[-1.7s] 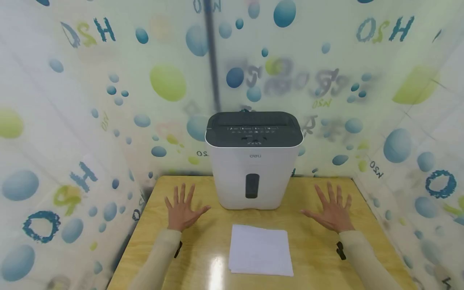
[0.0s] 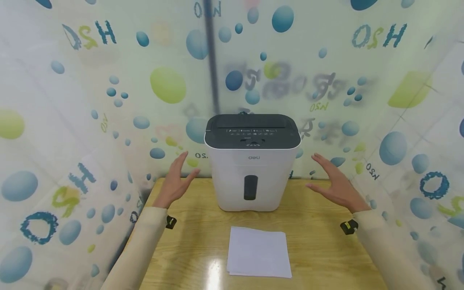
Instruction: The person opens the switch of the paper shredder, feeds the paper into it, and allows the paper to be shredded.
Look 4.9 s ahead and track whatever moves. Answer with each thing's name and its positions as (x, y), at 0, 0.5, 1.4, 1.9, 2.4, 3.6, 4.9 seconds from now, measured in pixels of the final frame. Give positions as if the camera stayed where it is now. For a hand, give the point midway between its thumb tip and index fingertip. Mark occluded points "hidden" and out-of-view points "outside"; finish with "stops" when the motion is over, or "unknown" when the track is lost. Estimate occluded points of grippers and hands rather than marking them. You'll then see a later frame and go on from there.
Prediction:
left hand: (189, 160) (195, 146) (232, 138) (241, 137) (239, 141) (249, 138) (248, 136)
right hand: (306, 171) (308, 161) (294, 151) (288, 150) stops

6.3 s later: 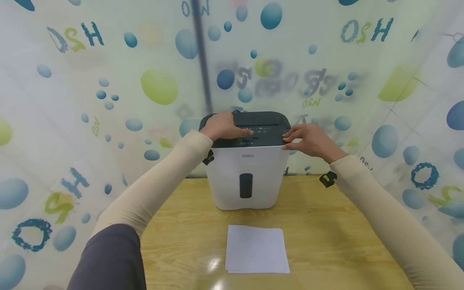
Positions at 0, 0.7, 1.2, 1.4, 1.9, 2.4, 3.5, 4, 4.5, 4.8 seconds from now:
left hand: (239, 134) (233, 134) (222, 124) (212, 126) (197, 147) (193, 171) (220, 223) (236, 239) (240, 245) (240, 245)

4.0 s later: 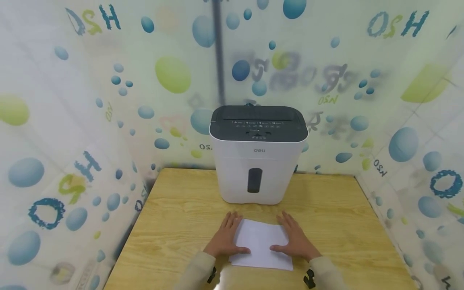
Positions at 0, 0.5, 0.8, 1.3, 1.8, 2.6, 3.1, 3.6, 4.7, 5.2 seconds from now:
white paper sheet: (261, 244) (261, 244) (261, 244) (261, 244) (260, 245) (261, 243) (261, 237) (260, 231) (259, 196) (260, 184)
left hand: (241, 233) (245, 238) (244, 239) (241, 232) (236, 229) (238, 222) (237, 217) (236, 211) (234, 178) (235, 165)
right hand: (270, 231) (266, 238) (266, 237) (266, 238) (268, 234) (278, 226) (280, 221) (280, 216) (283, 185) (287, 173)

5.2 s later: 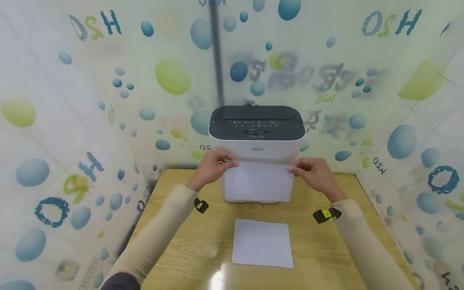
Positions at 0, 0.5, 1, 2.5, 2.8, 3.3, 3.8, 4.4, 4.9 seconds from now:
white paper sheet: (258, 181) (260, 166) (259, 146) (259, 99) stops
left hand: (234, 164) (233, 148) (231, 126) (231, 82) (232, 82) (232, 85) (230, 85) stops
right hand: (285, 171) (288, 153) (289, 131) (287, 85) (286, 86) stops

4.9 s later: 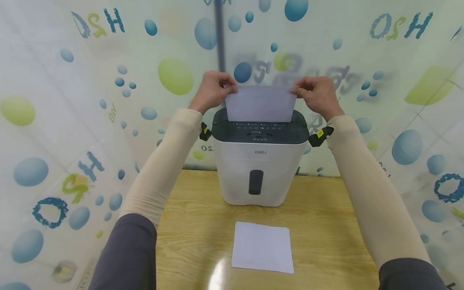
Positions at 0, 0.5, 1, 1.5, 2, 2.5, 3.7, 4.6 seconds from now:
white paper sheet: (260, 104) (261, 107) (261, 108) (261, 110) (261, 115) (260, 119) hidden hidden
left hand: (232, 88) (234, 93) (235, 95) (236, 100) (236, 109) (238, 101) (215, 119) (212, 161)
right hand: (288, 91) (287, 96) (288, 100) (287, 105) (284, 111) (280, 108) (301, 124) (300, 161)

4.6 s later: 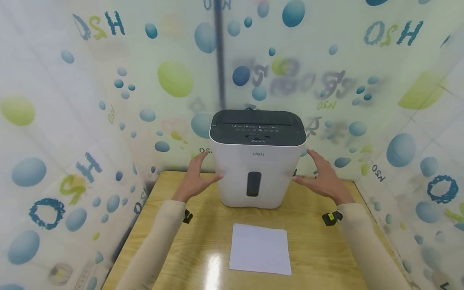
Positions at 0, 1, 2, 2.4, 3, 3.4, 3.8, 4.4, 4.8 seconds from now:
left hand: (210, 163) (217, 196) (238, 237) (243, 246) (242, 247) (243, 248) (242, 243) (234, 235) (234, 234)
right hand: (297, 163) (286, 197) (267, 238) (266, 244) (265, 245) (270, 239) (275, 236) stops

